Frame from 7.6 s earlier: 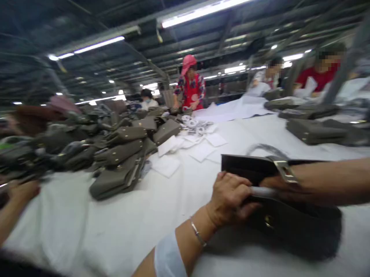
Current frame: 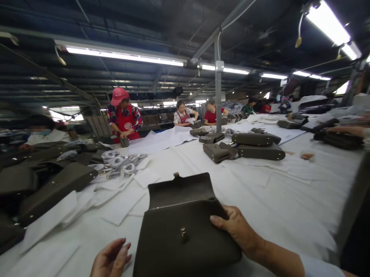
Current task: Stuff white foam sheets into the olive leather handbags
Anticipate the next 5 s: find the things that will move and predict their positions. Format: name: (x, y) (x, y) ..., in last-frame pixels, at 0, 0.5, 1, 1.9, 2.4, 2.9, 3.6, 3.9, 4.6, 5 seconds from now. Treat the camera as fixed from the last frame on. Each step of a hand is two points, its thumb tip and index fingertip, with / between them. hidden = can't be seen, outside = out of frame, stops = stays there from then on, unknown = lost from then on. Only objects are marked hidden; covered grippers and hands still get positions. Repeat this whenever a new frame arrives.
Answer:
olive leather handbag: outside outside outside outside (3, 191) (47, 201) outside hidden outside outside

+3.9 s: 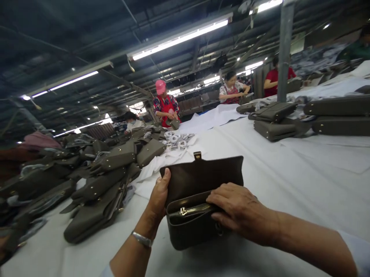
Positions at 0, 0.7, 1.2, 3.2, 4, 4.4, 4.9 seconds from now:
olive leather handbag: (201, 208) (179, 197) (171, 205) (188, 182) (200, 220) stops
white foam sheet: (196, 151) (196, 151) (196, 151) (174, 149) (194, 210) (200, 231) (196, 235)
left hand: (169, 168)/(179, 171) (174, 198)/(177, 196) (174, 225)/(173, 199) (154, 182)/(169, 182) (187, 211)/(191, 200) (189, 229)/(193, 217) (190, 240)/(194, 224)
right hand: (214, 213)/(205, 204) (202, 221)/(199, 228) (176, 221)/(176, 220) (179, 150)/(177, 145) (187, 198)/(180, 189) (214, 243)/(191, 193) (218, 238)/(189, 216)

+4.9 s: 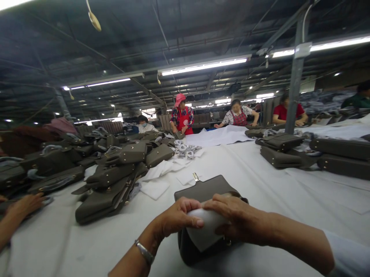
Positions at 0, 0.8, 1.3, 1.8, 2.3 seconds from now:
olive leather handbag: (211, 218) (213, 211) stops
white foam sheet: (206, 227) (229, 182) (233, 189) (236, 192) (238, 194)
left hand: (204, 226)/(205, 219) (208, 233)/(214, 235) (211, 232)/(217, 226) (208, 229)/(211, 233) (212, 232)/(211, 217)
right hand: (224, 235)/(202, 211) (233, 184)/(235, 180) (239, 193)/(240, 188) (242, 195)/(243, 190) (242, 197)/(245, 191)

